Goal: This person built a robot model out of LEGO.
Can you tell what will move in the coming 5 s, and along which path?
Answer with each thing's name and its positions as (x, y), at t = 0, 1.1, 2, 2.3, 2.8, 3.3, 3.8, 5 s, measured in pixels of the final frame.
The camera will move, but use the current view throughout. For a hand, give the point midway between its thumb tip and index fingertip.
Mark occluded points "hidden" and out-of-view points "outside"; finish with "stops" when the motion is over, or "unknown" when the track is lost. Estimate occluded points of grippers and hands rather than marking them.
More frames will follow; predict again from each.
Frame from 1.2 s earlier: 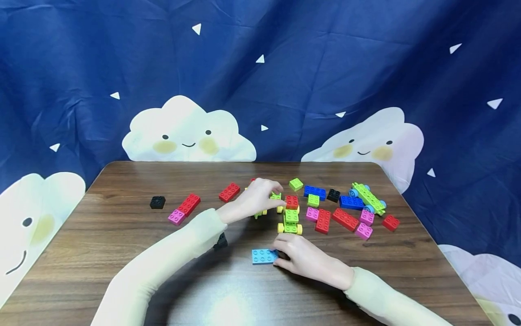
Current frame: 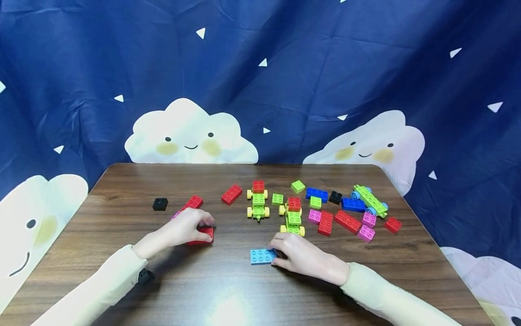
long red brick: (203, 235) (225, 236) (244, 245) (246, 246) stops
left hand: (220, 232) (236, 236) (256, 248) (258, 249) stops

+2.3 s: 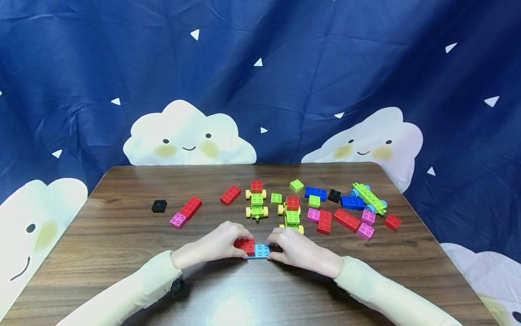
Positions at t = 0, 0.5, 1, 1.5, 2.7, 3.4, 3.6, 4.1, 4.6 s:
long red brick: (347, 220) (347, 220) (347, 220) (347, 220) (347, 220) (347, 220) (347, 220) (345, 219) (338, 205)
right hand: (272, 251) (272, 251) (273, 251) (272, 251) (274, 250) (339, 203) (344, 209) (347, 218) (341, 205)

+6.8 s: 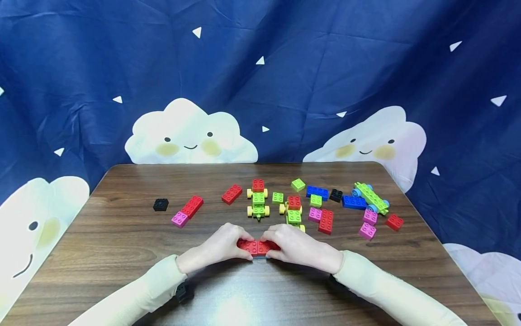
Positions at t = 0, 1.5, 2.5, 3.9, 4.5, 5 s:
green toy car base with yellow wheels and red brick: (258, 198) (258, 198) (258, 198) (254, 212) (249, 219) (248, 221)
long red brick: (269, 246) (268, 248) (266, 248) (267, 252) (270, 253) (277, 240)
left hand: (260, 250) (260, 250) (260, 191) (259, 197) (254, 204) (252, 208)
right hand: (269, 249) (269, 250) (268, 249) (268, 253) (270, 252) (279, 241)

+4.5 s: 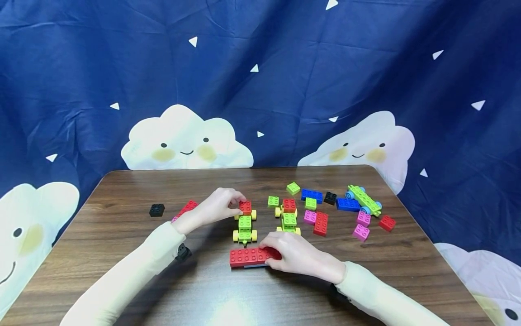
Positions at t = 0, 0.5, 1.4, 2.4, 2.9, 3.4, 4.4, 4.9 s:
green toy car base with yellow wheels and red brick: (289, 218) (289, 218) (289, 218) (289, 218) (289, 218) (289, 218) (284, 225) (276, 227)
green toy car base with yellow wheels and red brick: (245, 222) (244, 224) (242, 229) (241, 229) (242, 229) (240, 229) (236, 229) (234, 230)
light blue flat plate: (255, 266) (261, 254) (260, 217) (260, 217) (259, 218) (263, 218) (260, 219) (255, 219)
long red brick: (243, 258) (248, 244) (248, 208) (247, 209) (246, 209) (249, 210) (247, 210) (242, 210)
long red brick: (267, 255) (274, 242) (273, 208) (271, 208) (271, 208) (274, 209) (273, 210) (268, 211)
right hand: (267, 255) (275, 242) (273, 209) (270, 209) (270, 209) (287, 196) (294, 211) (285, 213)

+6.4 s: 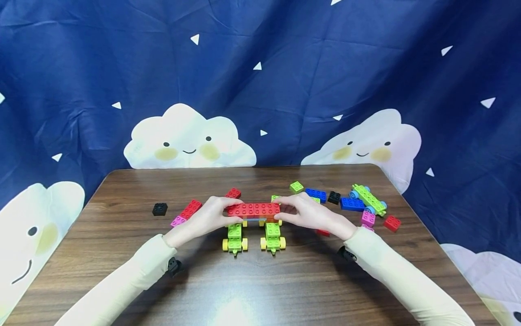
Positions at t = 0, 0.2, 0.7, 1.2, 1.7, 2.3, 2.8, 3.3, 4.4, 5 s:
small black square brick: (160, 208) (160, 208) (160, 208) (160, 208) (160, 208) (160, 208) (160, 208) hidden (160, 209) (174, 198)
left hand: (250, 213) (250, 211) (245, 208) (244, 208) (244, 209) (245, 209) (244, 209) (222, 193) (169, 208) (181, 198)

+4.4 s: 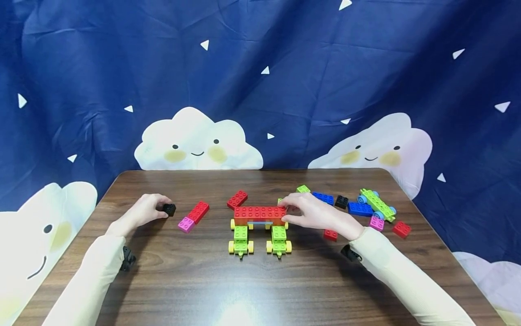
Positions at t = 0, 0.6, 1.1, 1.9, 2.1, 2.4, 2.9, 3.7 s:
small black square brick: (168, 209) (182, 199) (208, 199) (231, 207) stops
left hand: (176, 209) (188, 199) (215, 201) (239, 210) stops

